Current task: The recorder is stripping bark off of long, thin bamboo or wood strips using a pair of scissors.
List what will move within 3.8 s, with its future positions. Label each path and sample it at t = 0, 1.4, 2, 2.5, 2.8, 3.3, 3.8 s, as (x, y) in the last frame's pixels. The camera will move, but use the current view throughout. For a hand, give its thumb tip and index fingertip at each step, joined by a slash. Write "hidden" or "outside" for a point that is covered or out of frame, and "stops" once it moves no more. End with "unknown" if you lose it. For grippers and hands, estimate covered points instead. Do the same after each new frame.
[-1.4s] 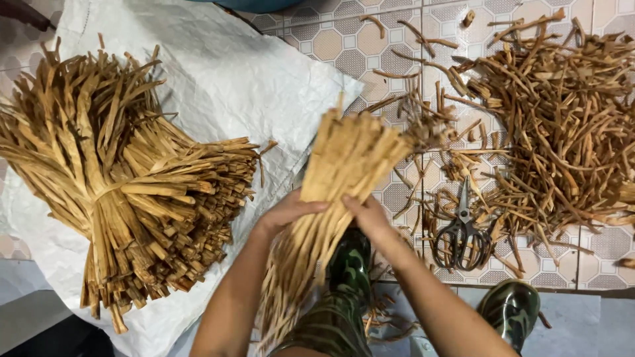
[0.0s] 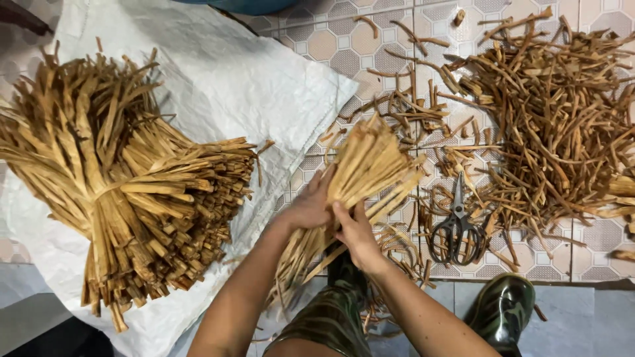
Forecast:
small bundle of pale dried strips: (332, 208) (316, 208) stops
black-handled scissors: (457, 222) (453, 241) (443, 239) (453, 247) (459, 255) (469, 259) (447, 247)
left hand: (338, 223)/(331, 166) (365, 158)/(353, 153) (375, 169)/(364, 161) (400, 208)/(400, 200) (411, 214)/(414, 208) (407, 205)/(407, 197) (410, 213)/(408, 206)
right hand: (341, 204)/(359, 198) (444, 249)/(453, 231) (432, 249)/(443, 228) (445, 254)/(449, 228) (450, 263)/(451, 240) (457, 256)/(463, 237) (435, 262)/(447, 239)

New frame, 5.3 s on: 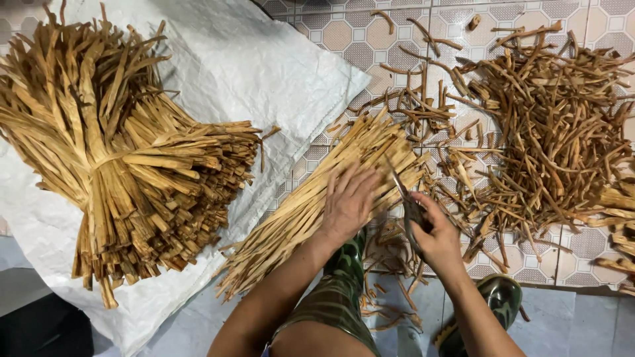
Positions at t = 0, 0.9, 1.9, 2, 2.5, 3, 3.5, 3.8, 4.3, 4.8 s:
black-handled scissors: (409, 206) (436, 220) (453, 217) (452, 217) (424, 217) (446, 217) (459, 212) (471, 214) (459, 218) (459, 218)
left hand: (374, 192)/(375, 168) (388, 194)/(382, 188) (348, 171)/(340, 165) (347, 169)/(340, 166) (365, 156)/(363, 155) (395, 179)/(399, 169) (404, 192)/(412, 179) (371, 154)/(372, 140) (367, 218)/(338, 147) (352, 195)/(325, 137)
right hand: (410, 223)/(418, 196) (427, 231)/(433, 209) (445, 222)/(451, 205) (445, 222)/(451, 204) (419, 230)/(427, 204) (434, 228)/(442, 201) (451, 229)/(455, 208) (463, 219)/(471, 203) (394, 205)/(400, 189) (395, 225)/(403, 215)

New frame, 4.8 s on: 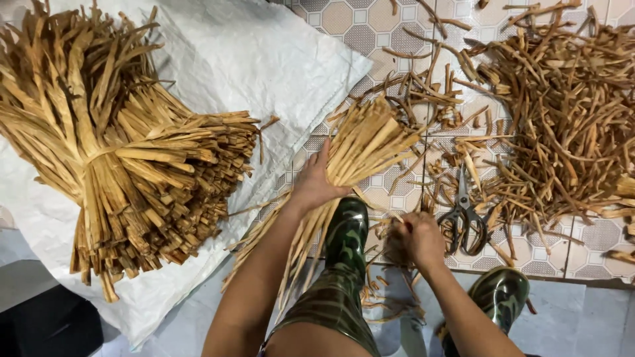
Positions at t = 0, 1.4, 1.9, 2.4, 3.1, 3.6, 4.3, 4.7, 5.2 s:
small bundle of pale dried strips: (325, 188) (335, 199) (335, 209) (335, 214) stops
black-handled scissors: (462, 212) (462, 212) (462, 212) (462, 212) (462, 212) (462, 213) (518, 219) (423, 204) (446, 220)
left hand: (351, 194)/(323, 136) (347, 159)/(344, 160) (365, 178)/(367, 171) (386, 217)/(368, 175) (377, 203)/(370, 193) (372, 195)/(369, 194) (374, 198)/(371, 196) (373, 199)/(369, 198) (374, 197)/(374, 191)
right hand: (395, 224)/(403, 214) (356, 201)/(354, 190) (367, 195)/(362, 190) (378, 188)/(371, 187) (372, 183)/(363, 186) (458, 228)/(464, 221) (490, 229)/(513, 203) (409, 221)/(423, 193) (433, 231)/(441, 207)

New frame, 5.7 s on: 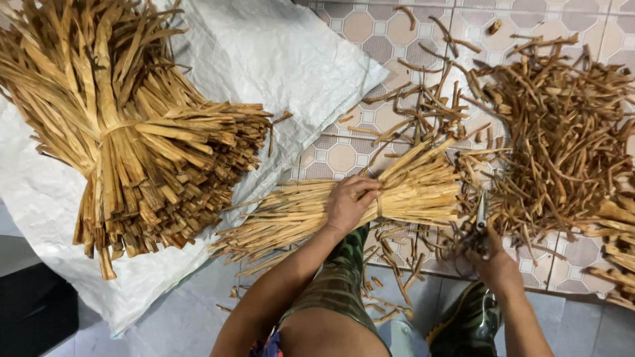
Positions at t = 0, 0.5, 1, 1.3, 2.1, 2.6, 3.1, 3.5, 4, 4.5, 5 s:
small bundle of pale dried strips: (344, 206) (341, 208) (336, 207) (337, 212) (345, 206) (344, 205) (345, 207) (341, 213) (362, 99) outside outside
black-handled scissors: (478, 233) (475, 234) (475, 234) (475, 234) (475, 234) (475, 234) (475, 234) (471, 237) (497, 233) (539, 265) outside
left hand: (380, 194)/(378, 189) (378, 199)/(371, 185) (377, 200)/(376, 192) (372, 201)/(372, 192) (375, 192)/(367, 187) (371, 201)/(372, 195) (378, 206)/(370, 200) (372, 213)/(363, 189) (351, 162)/(330, 114) outside outside
right hand: (476, 248)/(493, 227) (382, 203)/(358, 171) (380, 201)/(381, 199) (383, 181)/(388, 182) (383, 195)/(388, 189) (379, 196)/(385, 190) (383, 201)/(384, 200) (475, 236)/(481, 236) (481, 254)/(507, 247) (521, 256)/(531, 236) outside

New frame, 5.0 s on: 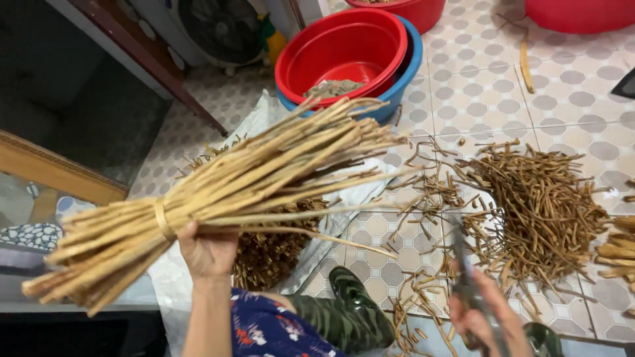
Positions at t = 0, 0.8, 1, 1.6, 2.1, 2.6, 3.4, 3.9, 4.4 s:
small bundle of pale dried strips: (218, 198) (276, 221) (276, 223) (273, 224) (281, 226) (285, 227) (282, 233) (278, 241) (266, 231)
black-handled scissors: (466, 283) (450, 287) (447, 289) (449, 286) (450, 284) (450, 278) (456, 279) (454, 279) (448, 288)
left hand: (195, 224)/(200, 190) (231, 247)/(234, 218) (232, 247)/(235, 219) (233, 248)/(236, 223) (229, 252)/(232, 226) (233, 249)/(237, 227) (235, 254)/(239, 227) (234, 260)/(236, 233) (241, 263)/(236, 233)
right hand: (466, 308)/(460, 265) (439, 297)/(441, 266) (435, 303)/(444, 268) (435, 300)/(448, 268) (438, 289)/(435, 260) (435, 285)/(443, 262) (453, 286)/(450, 264) (441, 289)/(444, 265) (440, 304)/(440, 275)

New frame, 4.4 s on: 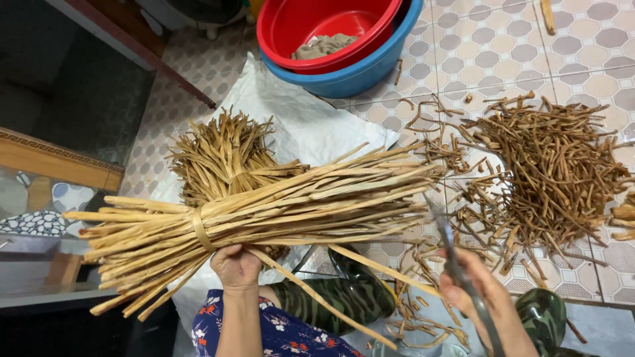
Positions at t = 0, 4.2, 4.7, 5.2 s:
small bundle of pale dried strips: (260, 213) hidden (301, 143) (301, 143)
black-handled scissors: (454, 266) outside outside outside
right hand: (446, 282)/(446, 250) outside outside outside

